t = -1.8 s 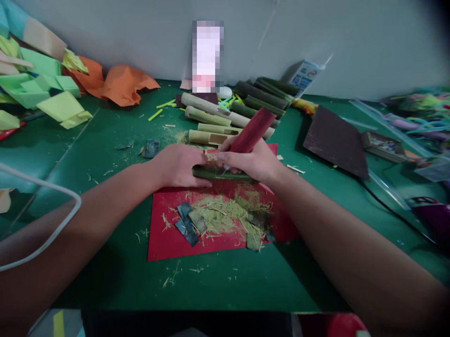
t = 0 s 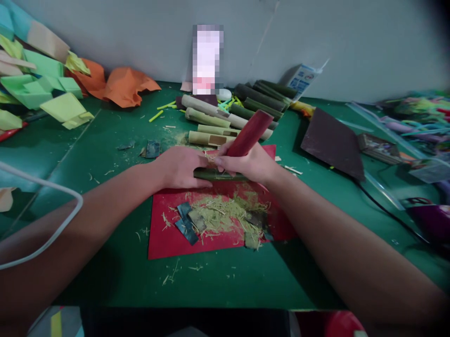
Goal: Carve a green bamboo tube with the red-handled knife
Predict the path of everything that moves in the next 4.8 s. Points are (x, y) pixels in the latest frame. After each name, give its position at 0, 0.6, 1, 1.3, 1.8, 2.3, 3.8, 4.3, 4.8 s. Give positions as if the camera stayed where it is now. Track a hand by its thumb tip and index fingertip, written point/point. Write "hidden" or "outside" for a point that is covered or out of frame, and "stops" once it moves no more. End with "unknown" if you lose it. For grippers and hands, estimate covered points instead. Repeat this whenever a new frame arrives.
red-handled knife: (245, 139) (247, 138) (244, 140) (246, 141) (245, 139) (245, 141) (254, 138) (250, 141) (250, 139)
left hand: (210, 184)/(214, 169) (209, 185)/(209, 171) (210, 186)/(216, 170) (210, 187)/(208, 173) (210, 186)/(215, 172) (211, 188)/(203, 176) (207, 180)/(209, 166) (207, 180)/(213, 170) (208, 180)/(215, 171)
right hand: (211, 163)/(219, 164) (214, 160)/(222, 164) (212, 164)/(220, 164) (213, 156)/(220, 157) (213, 165)/(220, 166) (215, 152)/(221, 152) (215, 153)/(224, 157) (213, 157)/(220, 161) (214, 155)/(221, 161)

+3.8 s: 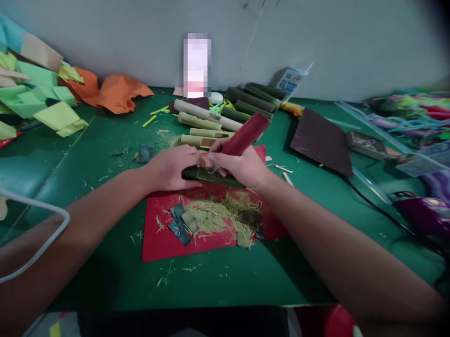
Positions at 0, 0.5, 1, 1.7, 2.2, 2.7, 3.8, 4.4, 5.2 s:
red-handled knife: (240, 140) (237, 143) (236, 141) (232, 144) (234, 144) (231, 144) (241, 147) (234, 151) (232, 153)
right hand: (204, 156)/(213, 159) (203, 160)/(210, 163) (204, 157)/(210, 163) (203, 163)/(208, 170) (204, 161)/(208, 167) (200, 164)/(206, 169) (203, 155)/(209, 152) (199, 155)/(214, 156) (198, 155)/(202, 160)

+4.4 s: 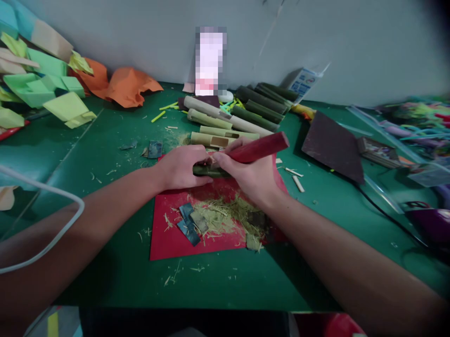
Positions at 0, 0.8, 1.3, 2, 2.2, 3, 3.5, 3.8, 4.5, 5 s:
red-handled knife: (250, 152) (248, 153) (245, 149) (240, 149) (241, 142) (236, 135) (235, 133) (245, 131) (236, 133) (237, 134)
right hand: (213, 154)/(228, 156) (212, 154)/(215, 159) (211, 151)/(217, 157) (207, 152)/(213, 159) (208, 149)/(215, 157) (207, 147)/(213, 155) (207, 149)/(214, 157) (212, 142)/(216, 153) (206, 143)/(211, 155) (210, 144)/(215, 154)

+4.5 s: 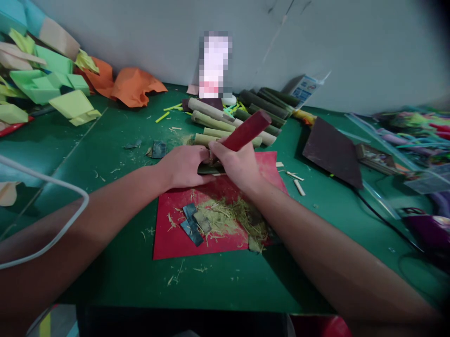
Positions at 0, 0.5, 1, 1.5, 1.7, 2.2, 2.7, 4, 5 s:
red-handled knife: (241, 136) (242, 136) (239, 135) (239, 135) (239, 134) (240, 135) (235, 132) (253, 137) (253, 137)
right hand: (211, 144)/(215, 156) (215, 145)/(220, 155) (212, 145)/(218, 154) (212, 145)/(220, 155) (212, 145)/(219, 154) (213, 145)/(219, 155) (212, 149)/(218, 157) (224, 142)/(231, 151) (222, 142)/(229, 152)

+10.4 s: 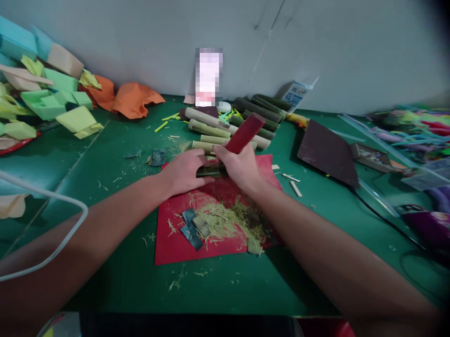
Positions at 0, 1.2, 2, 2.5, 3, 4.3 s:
red-handled knife: (241, 139) (236, 143) (240, 147) (245, 143) (251, 138) (250, 138)
green bamboo tube: (219, 170) (219, 171) (219, 171) (218, 172) (220, 173) (219, 181)
right hand: (215, 147)/(222, 158) (213, 147)/(221, 156) (212, 148)/(222, 157) (212, 153)/(217, 155) (220, 150)/(225, 144) (226, 148)/(224, 142)

